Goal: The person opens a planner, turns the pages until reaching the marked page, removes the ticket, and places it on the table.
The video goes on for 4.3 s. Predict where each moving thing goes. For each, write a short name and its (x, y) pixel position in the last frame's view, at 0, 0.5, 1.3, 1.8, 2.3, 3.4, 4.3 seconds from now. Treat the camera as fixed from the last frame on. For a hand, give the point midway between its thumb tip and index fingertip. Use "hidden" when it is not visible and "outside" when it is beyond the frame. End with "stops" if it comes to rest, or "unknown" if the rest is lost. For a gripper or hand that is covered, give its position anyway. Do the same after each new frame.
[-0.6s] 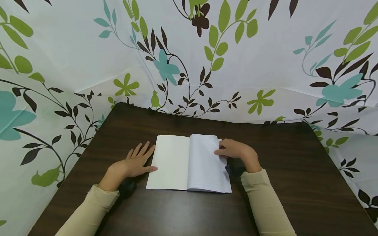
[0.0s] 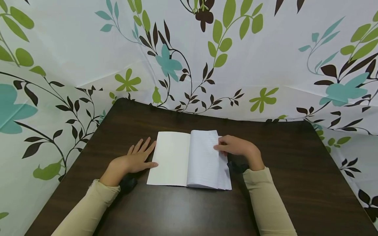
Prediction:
right hand: (218, 153) (215, 152) (206, 149) (195, 147) (184, 144) (163, 148) (167, 146)

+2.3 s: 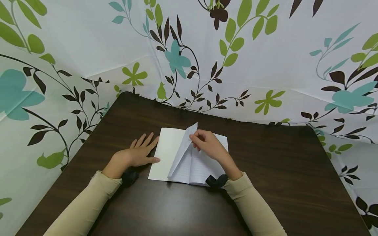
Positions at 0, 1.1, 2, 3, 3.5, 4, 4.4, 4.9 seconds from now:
right hand: (189, 141) (167, 144) (171, 143) (215, 144) (215, 145) (215, 147) (218, 146) (224, 142)

